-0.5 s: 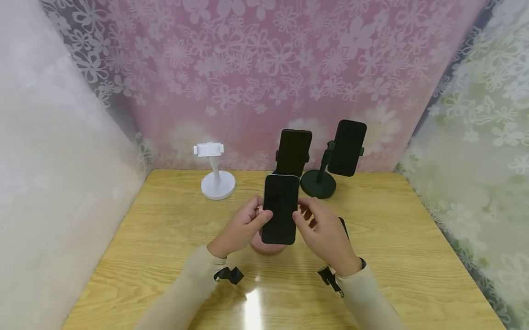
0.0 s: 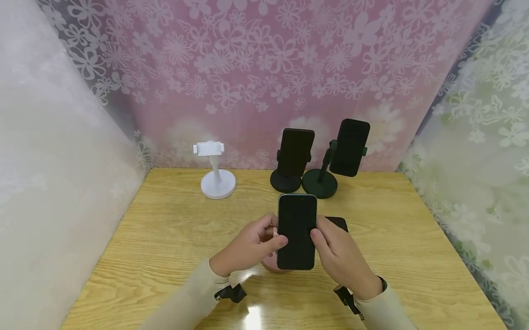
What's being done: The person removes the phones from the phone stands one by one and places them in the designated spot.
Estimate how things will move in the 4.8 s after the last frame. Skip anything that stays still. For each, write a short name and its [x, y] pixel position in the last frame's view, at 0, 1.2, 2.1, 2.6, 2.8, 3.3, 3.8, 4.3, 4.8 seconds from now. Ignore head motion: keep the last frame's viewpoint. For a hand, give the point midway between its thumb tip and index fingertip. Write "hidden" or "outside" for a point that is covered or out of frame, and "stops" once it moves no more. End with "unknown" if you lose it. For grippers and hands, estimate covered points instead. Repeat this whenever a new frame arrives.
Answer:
black phone with light blue edge: [297, 232] [269, 211] [270, 212] [270, 212] [269, 213] [270, 213] [270, 211] [268, 211] [264, 212]
pink phone stand: [277, 259] [252, 236] [251, 236] [252, 237] [252, 237] [251, 238] stops
left hand: [289, 237] [257, 220] [258, 223] [257, 222] [260, 219] stops
right hand: [312, 228] [285, 212] [284, 210] [283, 208] [284, 210] [286, 214] [289, 216] [285, 190] [257, 184]

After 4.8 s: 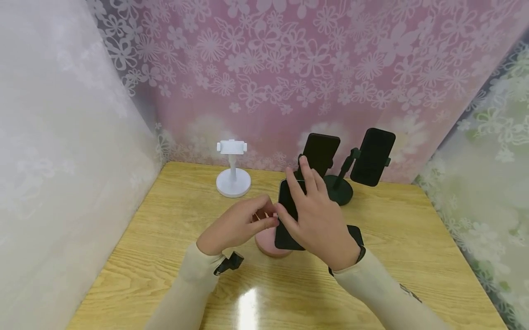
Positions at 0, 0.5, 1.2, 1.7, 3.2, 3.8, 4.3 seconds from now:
black phone with light blue edge: [291, 215] [293, 217] [294, 218] [295, 219] [295, 218] [298, 220] [301, 223]

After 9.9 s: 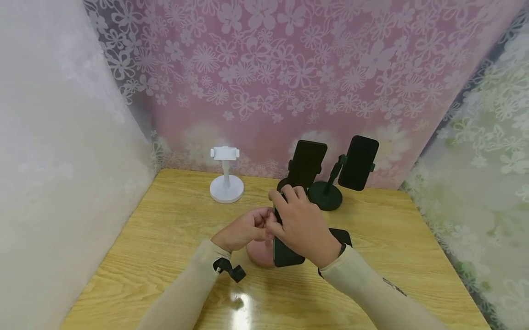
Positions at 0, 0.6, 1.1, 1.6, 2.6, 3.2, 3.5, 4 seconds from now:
black phone with light blue edge: [289, 232] [289, 233] [288, 233] [289, 234] [284, 236] [281, 234] [305, 247] [342, 239]
right hand: [277, 205] [276, 204] [275, 204] [277, 205] [272, 209] [278, 213] [310, 226] [351, 217]

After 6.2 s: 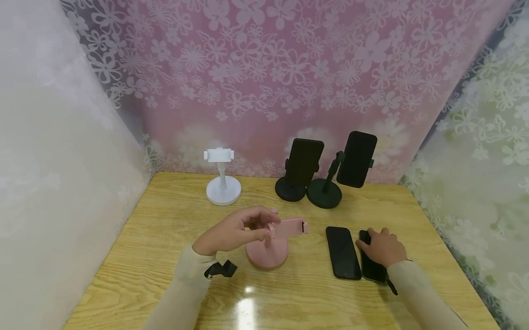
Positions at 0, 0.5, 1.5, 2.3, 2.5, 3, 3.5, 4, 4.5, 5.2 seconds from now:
pink phone stand: [272, 242] [273, 242] [275, 243] [272, 244] [270, 245] [269, 244] [266, 220] [262, 200] [262, 192] [264, 190]
left hand: [281, 227] [281, 227] [282, 229] [281, 228] [278, 227] [273, 233] [265, 207] [264, 184] [263, 175] [258, 192]
right hand: [368, 236] [363, 233] [343, 209] [315, 221] [316, 221] [309, 220] [307, 220] [305, 222] [302, 221] [310, 210]

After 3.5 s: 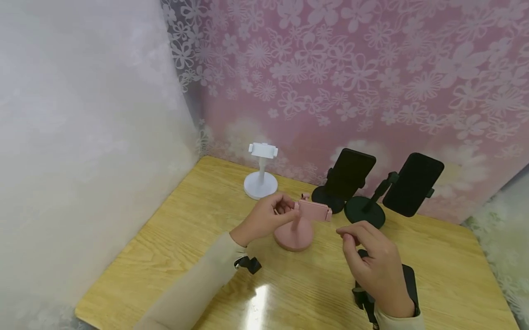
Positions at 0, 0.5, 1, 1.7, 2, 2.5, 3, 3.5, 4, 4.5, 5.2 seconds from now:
pink phone stand: [300, 225] [300, 203] [301, 195] stops
black phone with dark edge: [350, 175] [350, 175] [350, 175] [350, 175] [350, 175] [350, 175] [350, 175] [352, 176] [353, 182] [352, 198] [352, 223]
black phone stand: [330, 198] [330, 198] [330, 198] [330, 198] [330, 198] [330, 198] [330, 198] [331, 198] [330, 199] [328, 200] [338, 206]
left hand: [302, 210] [305, 188] [305, 179] [298, 194] [300, 204] [295, 202] [296, 205] [297, 208] [300, 212] [302, 217] [306, 224]
right hand: [346, 234] [343, 235] [340, 234] [350, 225] [354, 221] [362, 200] [370, 179] [367, 177] [369, 188] [370, 202] [372, 228]

